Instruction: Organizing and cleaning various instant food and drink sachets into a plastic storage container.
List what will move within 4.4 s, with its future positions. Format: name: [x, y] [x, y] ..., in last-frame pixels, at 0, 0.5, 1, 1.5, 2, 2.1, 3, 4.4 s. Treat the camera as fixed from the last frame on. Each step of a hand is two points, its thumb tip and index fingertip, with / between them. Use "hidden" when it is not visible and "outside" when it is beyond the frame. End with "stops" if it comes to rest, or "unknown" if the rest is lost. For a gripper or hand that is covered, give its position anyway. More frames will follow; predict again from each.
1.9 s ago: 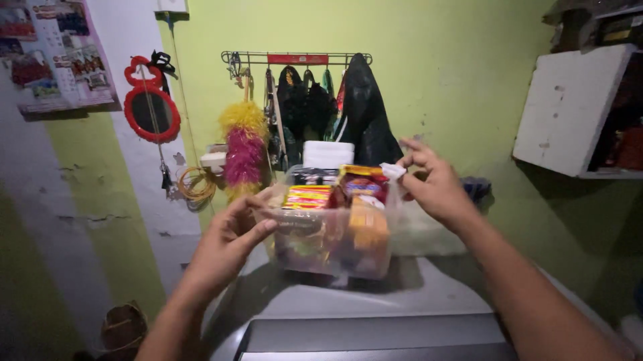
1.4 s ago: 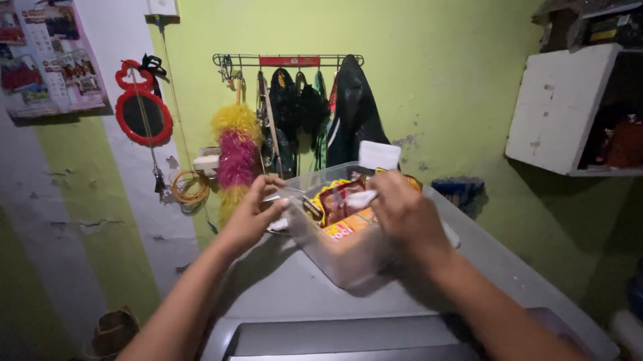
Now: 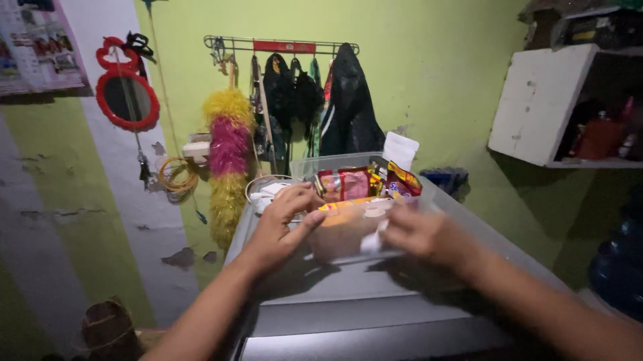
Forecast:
clear plastic storage container: [360, 213] [360, 215] [362, 213] [366, 220] [368, 212] [365, 207] [371, 205] [364, 215]
crumpled white tissue: [375, 240] [417, 235] [434, 222] [452, 210] [432, 203] [424, 206] [361, 232] [427, 217]
left hand: [321, 216]/[316, 212] [316, 219]/[311, 217] [318, 222]/[316, 215] [320, 227]/[311, 221] [321, 220]/[333, 202] [319, 202]/[322, 186] [344, 218]/[331, 219] [325, 212]/[321, 213]
right hand: [397, 240]/[391, 233] [425, 251]/[423, 233] [338, 244]/[326, 233] [455, 219]/[454, 203] [435, 215]/[434, 205] [427, 214]/[428, 201] [365, 263]/[347, 248] [437, 227]/[435, 214]

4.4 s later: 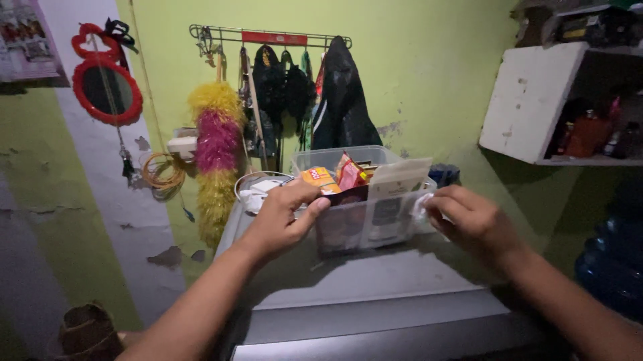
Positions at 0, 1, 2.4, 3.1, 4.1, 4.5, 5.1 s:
clear plastic storage container: [362, 206] [367, 206] [375, 188] [382, 206] [379, 226] [364, 211] [372, 204]
crumpled white tissue: [422, 208] [444, 186] hidden [444, 171] [436, 243] [383, 234] [425, 212]
left hand: [324, 203]/[320, 204] [329, 222]/[314, 195] [327, 147]/[314, 144] [288, 130]/[287, 129] [353, 236]/[352, 213] [327, 212]/[328, 197] [335, 205]/[337, 195]
right hand: [432, 217]/[430, 204] [457, 173]/[460, 168] [421, 182]/[421, 179] [446, 164]/[442, 168] [427, 255]/[444, 249] [371, 246]/[384, 241] [418, 220]/[428, 217]

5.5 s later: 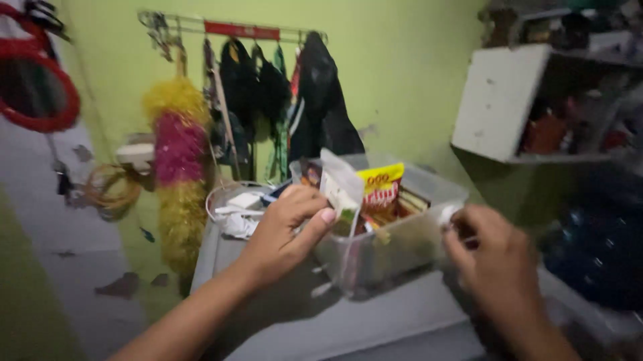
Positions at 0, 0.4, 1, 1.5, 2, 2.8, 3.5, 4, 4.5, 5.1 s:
clear plastic storage container: [382, 226] [394, 201] [392, 220] [402, 221] [401, 225] [577, 198] stops
crumpled white tissue: [449, 216] [368, 223] [380, 245] [390, 283] [433, 225] [396, 161] [438, 119] hidden hidden hidden
yellow and red Sarimi packet: [380, 189] [380, 189] [380, 189] [380, 189] [380, 189] [389, 169] outside [563, 117] [488, 181] outside
white resealable pouch: [342, 193] [342, 193] [342, 193] [342, 193] [342, 193] [342, 193] [342, 193] [342, 193] [342, 193] [324, 186]
left hand: [330, 217]/[324, 222] [282, 124]/[271, 116] [273, 175]/[290, 190] [275, 176]/[297, 192] [275, 174]/[294, 193] [297, 116]/[263, 102] [388, 124]/[388, 121] [396, 126]/[385, 101] [329, 165]/[333, 131] [312, 172]/[299, 134]
right hand: [447, 233]/[456, 221] [395, 240]/[376, 228] [411, 255]/[395, 246] [411, 281]/[406, 276] [453, 260]/[442, 231] [390, 150]/[387, 147] [447, 120]/[453, 106] [416, 141]/[403, 130] [391, 193]/[384, 179] [379, 168]/[366, 154]

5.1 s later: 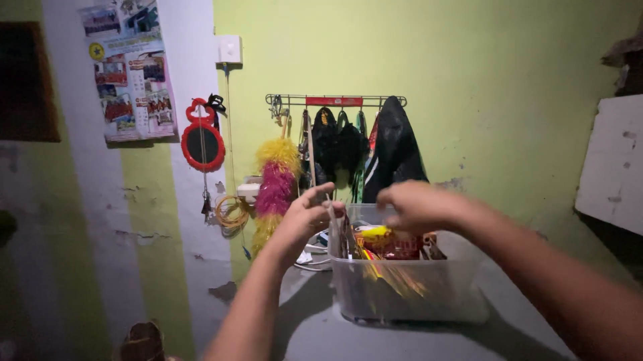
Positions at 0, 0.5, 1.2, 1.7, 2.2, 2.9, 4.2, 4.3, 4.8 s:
crumpled white tissue: hidden [408, 155] [433, 163] [453, 170] [393, 187] [371, 208] [427, 176] [384, 204] [368, 203]
white resealable pouch: [335, 229] [370, 169] [376, 162] [392, 198] [379, 196] [397, 196] [403, 212] [401, 200] [361, 178]
left hand: [324, 215]/[330, 185] [343, 187]/[345, 174] [387, 193]/[387, 180] [363, 184]/[384, 190] [351, 181]/[372, 179] [370, 193]/[388, 189] [381, 197]/[397, 187] [376, 195]/[394, 186] [330, 166]/[374, 174]
right hand: [388, 225]/[383, 210] [408, 134]/[399, 149] [401, 218]/[387, 188] [469, 175]/[469, 154] [393, 207]/[392, 188] [382, 223]/[381, 196] [439, 198]/[433, 178] [412, 220]/[394, 193] [375, 232]/[368, 206]

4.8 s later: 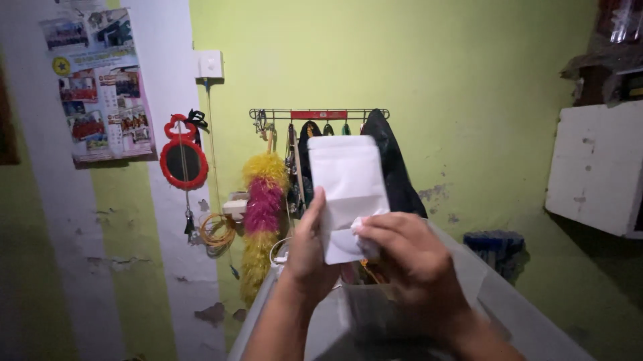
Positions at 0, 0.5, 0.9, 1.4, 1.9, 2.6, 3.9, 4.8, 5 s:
crumpled white tissue: [360, 228] [346, 242] [352, 238] [348, 244] [355, 240] [390, 215] [372, 218] [365, 244] [392, 216]
white resealable pouch: [349, 199] [318, 199] [311, 199] [326, 197] [365, 206] [387, 222] [374, 219] [331, 202] [344, 198]
left hand: [316, 189]/[361, 194] [269, 188]/[343, 177] [266, 191]/[333, 173] [278, 190]/[345, 174] [324, 193]/[383, 202] [353, 200]/[398, 219] [341, 197]/[389, 213] [307, 190]/[351, 181] [325, 191]/[358, 195]
right hand: [368, 258]/[360, 232] [357, 257]/[349, 238] [360, 256]/[355, 237] [358, 259]/[350, 240] [367, 260]/[364, 236] [373, 261]/[386, 220] [380, 241]/[381, 217] [374, 259]/[367, 234] [400, 222]/[391, 207]

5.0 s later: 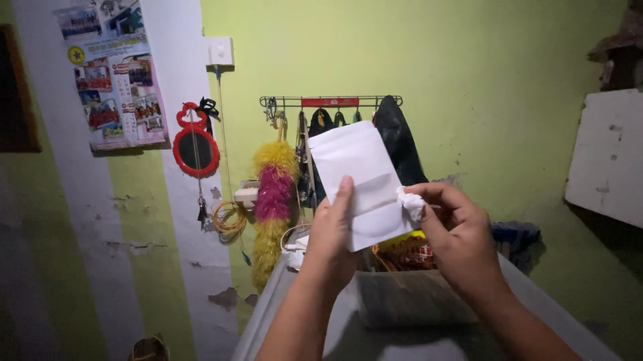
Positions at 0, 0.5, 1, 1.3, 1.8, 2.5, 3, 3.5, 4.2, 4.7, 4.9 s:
crumpled white tissue: [410, 204] [438, 198] [444, 208] [435, 211] [432, 214] [433, 216] [438, 213] [434, 216] hidden hidden hidden
white resealable pouch: [362, 185] [347, 182] [349, 189] [354, 196] [360, 214] [363, 247] [363, 247] [363, 247] hidden hidden hidden
dark red Sedaap sachet: hidden hidden hidden hidden hidden [349, 250] [344, 254] [346, 230] [385, 195] [417, 164] [417, 163]
left hand: [343, 178]/[376, 183] [352, 185]/[330, 170] [347, 202]/[332, 186] [356, 213]/[338, 188] [363, 232]/[361, 194] [354, 220]/[342, 203] [362, 205]/[339, 220] [345, 197]/[338, 200] [351, 153]/[351, 160] [391, 172]/[398, 168] [389, 174]/[402, 176]
right hand: [418, 209]/[409, 194] [447, 194]/[438, 179] [451, 200]/[435, 209] [441, 204]/[426, 213] [434, 208]/[421, 217] [438, 211]/[430, 224] [441, 206]/[432, 220] [440, 212]/[428, 223] [433, 199]/[404, 219] [439, 189]/[420, 202] [450, 182]/[424, 197]

